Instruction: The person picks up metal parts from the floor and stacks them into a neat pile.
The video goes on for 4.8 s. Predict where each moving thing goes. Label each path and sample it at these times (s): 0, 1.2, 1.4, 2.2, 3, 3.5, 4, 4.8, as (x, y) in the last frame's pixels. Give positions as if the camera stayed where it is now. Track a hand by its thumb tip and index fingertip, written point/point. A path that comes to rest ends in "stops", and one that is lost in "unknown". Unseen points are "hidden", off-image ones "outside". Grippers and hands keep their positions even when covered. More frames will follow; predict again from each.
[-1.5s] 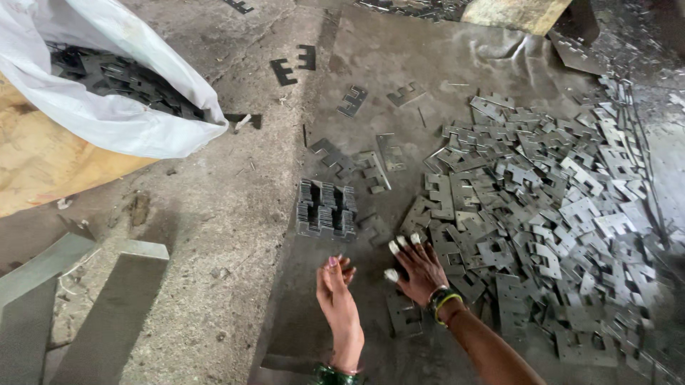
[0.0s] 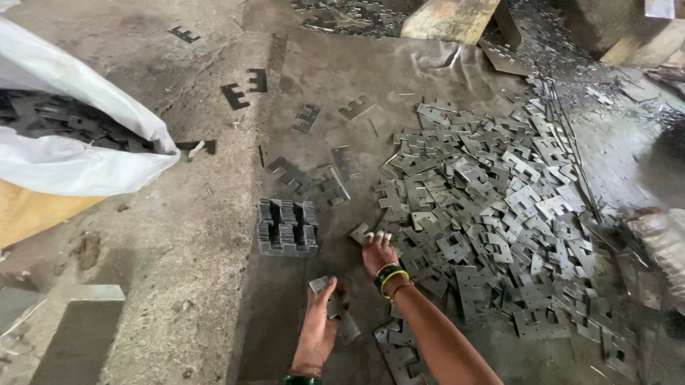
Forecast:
bunch of E-shaped metal plates: (336, 310) (351, 318) (349, 322) (351, 319) (358, 326) (358, 320) (360, 319) (355, 316)
left hand: (331, 285)/(327, 277) (346, 288)/(336, 291) (341, 293)/(329, 295) (332, 288)/(343, 299) (346, 291)/(346, 298) (350, 293)/(361, 303) (346, 290)/(361, 298) (336, 286)/(336, 291)
right hand: (367, 246)/(371, 228) (424, 287)/(407, 264) (420, 300)/(406, 283) (385, 288)/(363, 277) (427, 316)/(408, 294) (416, 258)/(433, 244) (423, 278)/(417, 265) (404, 258)/(404, 234)

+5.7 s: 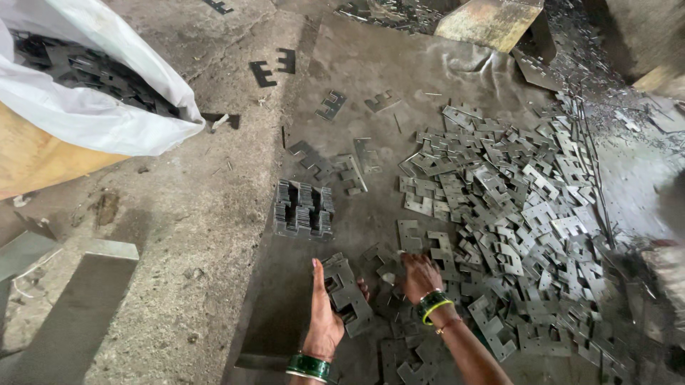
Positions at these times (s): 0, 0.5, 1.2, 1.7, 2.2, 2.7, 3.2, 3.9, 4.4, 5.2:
bunch of E-shaped metal plates: (347, 294) (351, 302) (352, 294) (349, 295) (348, 300) (350, 300) (360, 303) (353, 294) (355, 291) (335, 285)
left hand: (311, 261)/(347, 269) (326, 264)/(356, 272) (312, 268)/(348, 272) (313, 268)/(334, 271) (311, 266)/(356, 274) (313, 266)/(351, 274) (324, 270)/(333, 271) (335, 272)/(344, 270) (335, 267)/(351, 270) (314, 263)/(335, 264)
right hand: (403, 282)/(401, 255) (394, 268)/(401, 268) (401, 290)/(380, 285) (411, 277)/(402, 266) (420, 282)/(397, 268) (419, 281)/(409, 258) (407, 293)/(412, 265) (407, 292)/(404, 271) (409, 228)/(412, 218) (362, 278)/(371, 279)

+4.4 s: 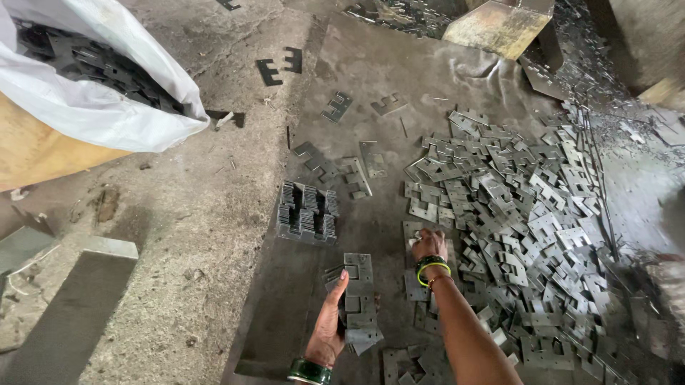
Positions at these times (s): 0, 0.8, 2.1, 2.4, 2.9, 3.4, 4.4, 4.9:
bunch of E-shaped metal plates: (359, 299) (340, 292) (337, 286) (341, 271) (312, 240) (301, 239) stops
bunch of E-shaped metal plates: hidden hidden hidden hidden hidden hidden outside (393, 376)
left hand: (340, 274)/(356, 278) (319, 271)/(340, 271) (339, 279)/(336, 275) (347, 287)/(344, 273) (289, 252)/(290, 206) (297, 251)/(261, 206) outside/(414, 365) (408, 366)/(383, 344)
right hand: (414, 235)/(417, 225) (365, 285)/(374, 286) (403, 289)/(408, 274) (395, 303)/(414, 266) (323, 266)/(339, 238) (336, 262)/(356, 234) outside outside/(451, 370)

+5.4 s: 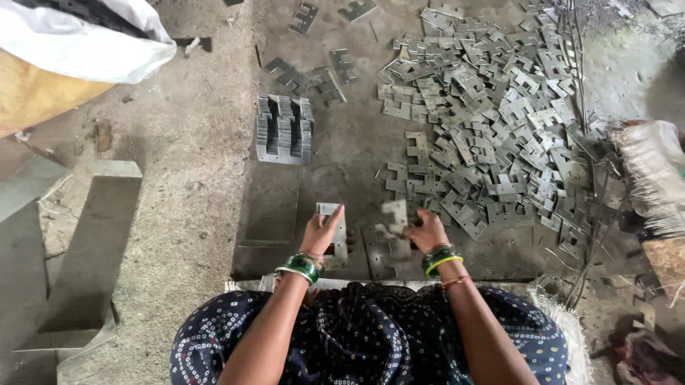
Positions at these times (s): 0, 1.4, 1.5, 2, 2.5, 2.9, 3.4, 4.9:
bunch of E-shaped metal plates: (333, 231) (335, 206) (334, 207) (334, 195) (353, 207) (348, 210) (342, 203) (340, 199)
left hand: (343, 210)/(336, 219) (304, 176)/(314, 194) (304, 176)/(321, 199) (323, 161)/(338, 174) (327, 182)/(338, 187) (326, 178)/(351, 188) (312, 173)/(320, 183) (314, 174)/(319, 182)
right hand: (399, 223)/(416, 201) (420, 144)/(427, 141) (431, 140)/(436, 136) (490, 148)/(490, 139) (468, 175)/(462, 156) (428, 206)/(421, 187) (371, 206)/(369, 183) (389, 178)/(371, 165)

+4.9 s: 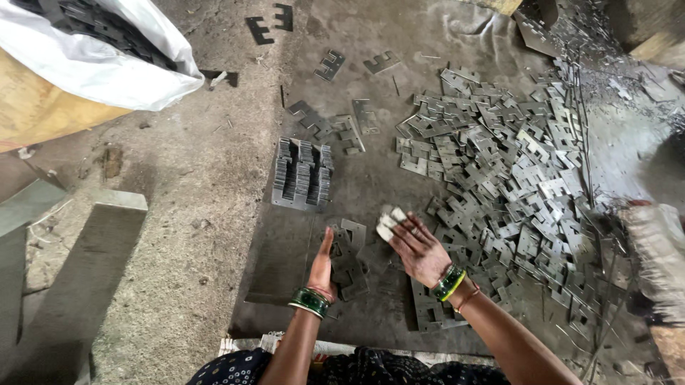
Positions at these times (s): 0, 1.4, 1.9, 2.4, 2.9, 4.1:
bunch of E-shaped metal plates: (350, 260) (347, 258) (353, 262) (370, 271) (373, 280) (369, 275)
left hand: (328, 233)/(329, 236) (338, 232)/(333, 239) (351, 240)/(358, 241) (368, 253)/(367, 254) (371, 256)/(375, 256) (375, 264)/(366, 259)
right hand: (405, 246)/(390, 231) (391, 226)/(405, 212) (454, 286)/(475, 269) (459, 275)/(462, 253) (461, 298)/(454, 269) (441, 297)/(441, 289)

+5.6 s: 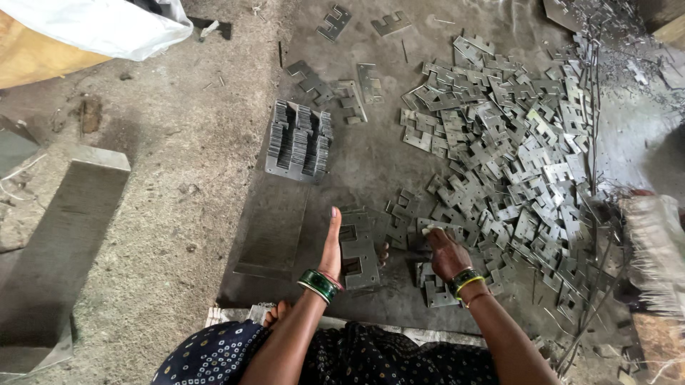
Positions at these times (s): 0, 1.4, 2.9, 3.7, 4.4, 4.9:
left hand: (333, 213)/(344, 214) (363, 236)/(369, 238) (367, 231)/(374, 228) (368, 230)/(374, 229) (360, 226)/(368, 221) (361, 222)/(364, 218)
right hand: (438, 249)/(427, 230) (477, 272)/(474, 254) (454, 282)/(434, 258) (444, 243)/(434, 214) (431, 225)/(434, 205) (408, 205)/(413, 198)

